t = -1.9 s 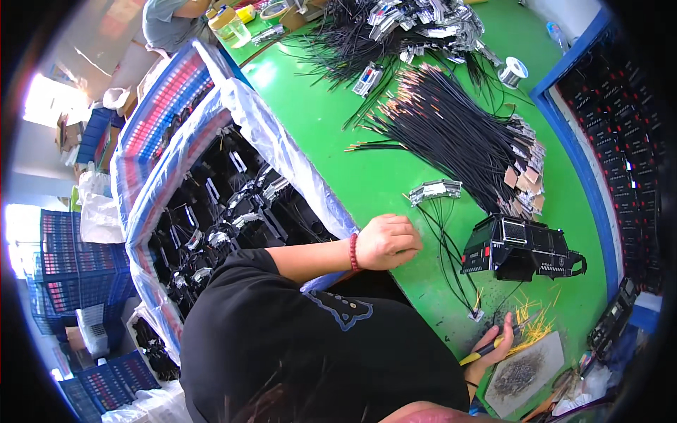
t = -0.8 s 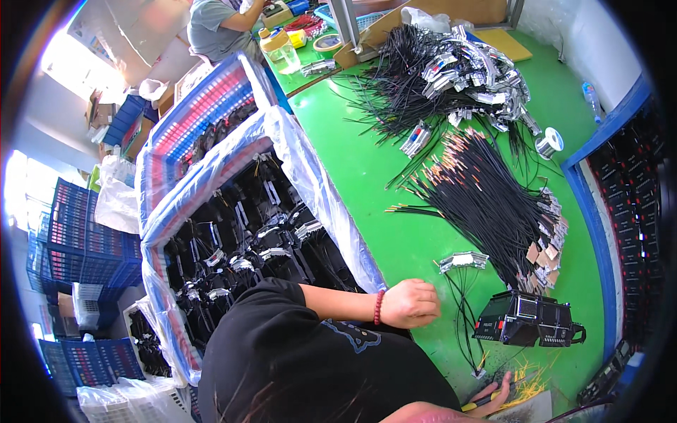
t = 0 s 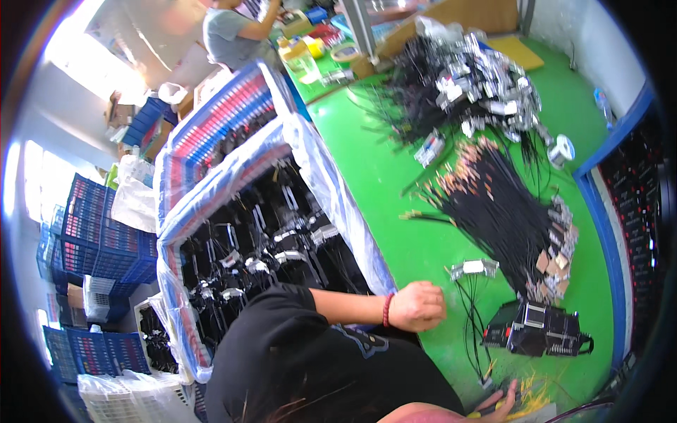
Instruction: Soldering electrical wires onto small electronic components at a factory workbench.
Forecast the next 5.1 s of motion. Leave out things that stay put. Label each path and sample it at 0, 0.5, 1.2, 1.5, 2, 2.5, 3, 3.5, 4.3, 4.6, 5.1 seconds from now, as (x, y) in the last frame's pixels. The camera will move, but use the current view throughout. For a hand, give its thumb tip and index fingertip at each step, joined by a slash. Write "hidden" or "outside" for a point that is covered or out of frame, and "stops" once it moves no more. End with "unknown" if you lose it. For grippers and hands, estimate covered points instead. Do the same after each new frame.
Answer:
yellow and black soldering iron: (489, 408) (492, 410) (487, 421) (495, 415) (496, 417) (495, 412) (489, 388) (496, 403) (492, 406) stops
left hand: (438, 318)/(439, 316) (441, 315)/(443, 313) (442, 317)/(444, 312) (461, 380)/(491, 371) (504, 363)/(533, 346) (492, 366)/(499, 369) (487, 372)/(492, 372) (488, 374)/(491, 374) (494, 371)/(494, 370) stops
right hand: (506, 386)/(514, 386) (506, 392)/(519, 387) (505, 400)/(516, 395) (501, 399)/(508, 397) (500, 402)/(508, 400) (497, 393)/(509, 391) (480, 380)/(498, 376) (494, 383)/(509, 385) (495, 387)/(506, 388) stops

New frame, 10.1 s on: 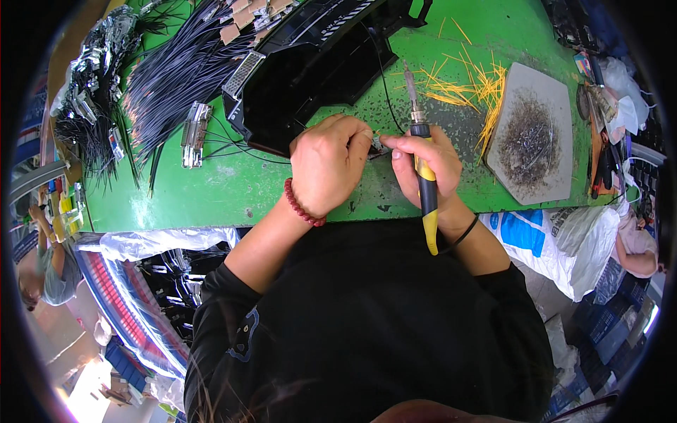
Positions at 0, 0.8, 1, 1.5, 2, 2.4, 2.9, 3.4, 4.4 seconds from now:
yellow and black soldering iron: (424, 168) (423, 166) (425, 165) (428, 165) (430, 164) (432, 166) (433, 163) (432, 165) (462, 194)
right hand: (397, 145)/(399, 138) (396, 145)/(398, 138) (396, 145)/(399, 138) (399, 143)/(402, 134) (398, 145)/(402, 134) (400, 147)/(403, 138) (400, 141)/(405, 134) (400, 142)/(404, 136) (445, 192)/(452, 168)

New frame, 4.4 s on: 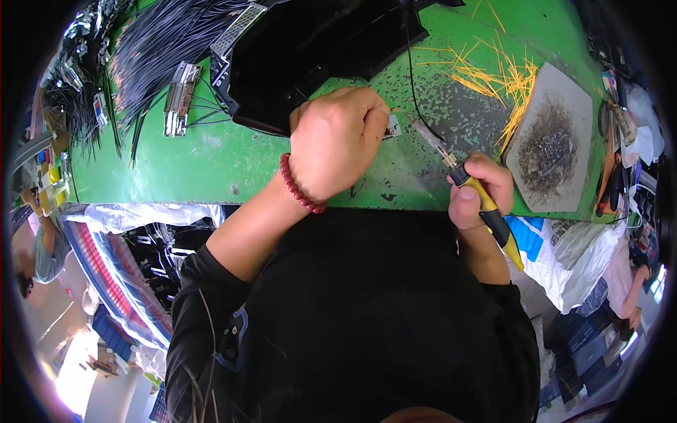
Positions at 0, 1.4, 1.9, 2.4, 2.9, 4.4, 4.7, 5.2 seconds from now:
yellow and black soldering iron: (478, 195) (451, 155) (463, 160) (453, 157) (457, 155) (444, 128) (456, 141) (418, 141)
left hand: (380, 107)/(375, 115) (384, 111)/(378, 116) (386, 112)/(378, 116) (386, 112)/(381, 115) (386, 114)/(382, 113) (385, 124)/(380, 121) (379, 122)/(379, 120) (373, 120)/(371, 120)
right hand: (460, 189)/(470, 163) (412, 130)/(420, 110) (435, 136)/(440, 114) (421, 135)/(425, 118) (429, 136)/(440, 110) (398, 117)/(407, 86) (419, 115)/(425, 101) (396, 137)/(399, 107)

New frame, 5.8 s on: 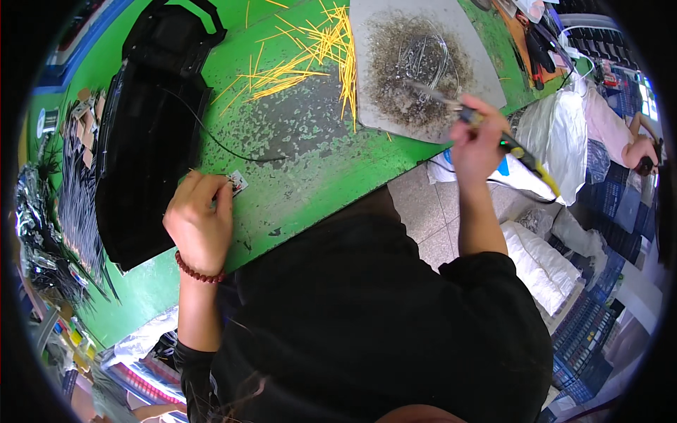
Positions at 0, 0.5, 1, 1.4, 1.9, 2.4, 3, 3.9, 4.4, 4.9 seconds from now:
yellow and black soldering iron: (492, 133) (497, 152) (502, 153) (504, 151) (366, 161) (331, 164) (330, 166) (334, 173) (330, 172) (314, 176)
left hand: (223, 185)/(221, 185) (218, 184)/(217, 181) (220, 184)/(218, 181) (221, 186)/(218, 184) (228, 179)/(225, 180) stops
right hand: (487, 120)/(464, 96) (481, 135)/(482, 124) (485, 137)/(485, 124) (489, 132)/(489, 123) (332, 163)/(333, 144) (296, 174)/(303, 149) (296, 177)/(300, 155) (302, 180)/(303, 159) (300, 178)/(300, 160) (277, 180)/(264, 164)

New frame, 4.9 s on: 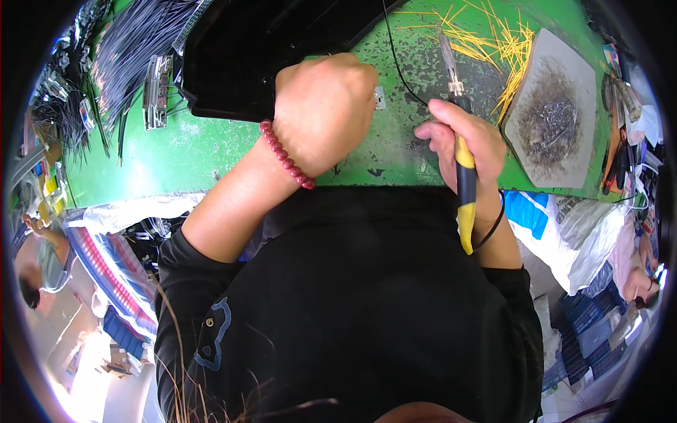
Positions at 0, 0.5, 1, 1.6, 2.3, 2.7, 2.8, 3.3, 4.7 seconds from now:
yellow and black soldering iron: (463, 150) (417, 148) (482, 137) (477, 158) (478, 155) (449, 153) (442, 148) (437, 131) (488, 147)
small circuit board with wires: (379, 98) (380, 97) (383, 99) (380, 103) hidden hidden hidden (393, 85) hidden
left hand: (363, 88)/(356, 93) (366, 89)/(359, 94) (369, 93)/(362, 100) (368, 94)/(359, 103) (365, 97)/(356, 105) (364, 91)/(353, 96) (362, 89)/(352, 91) (375, 92)/(372, 76) (408, 103)/(414, 93)
right hand: (418, 127)/(426, 106) (401, 136)/(387, 127) (462, 143)/(458, 86) (445, 140)/(450, 126) (446, 133)/(459, 95) (423, 110)/(422, 99) (415, 107)/(416, 94) (401, 97)/(416, 73) (436, 123)/(460, 93)

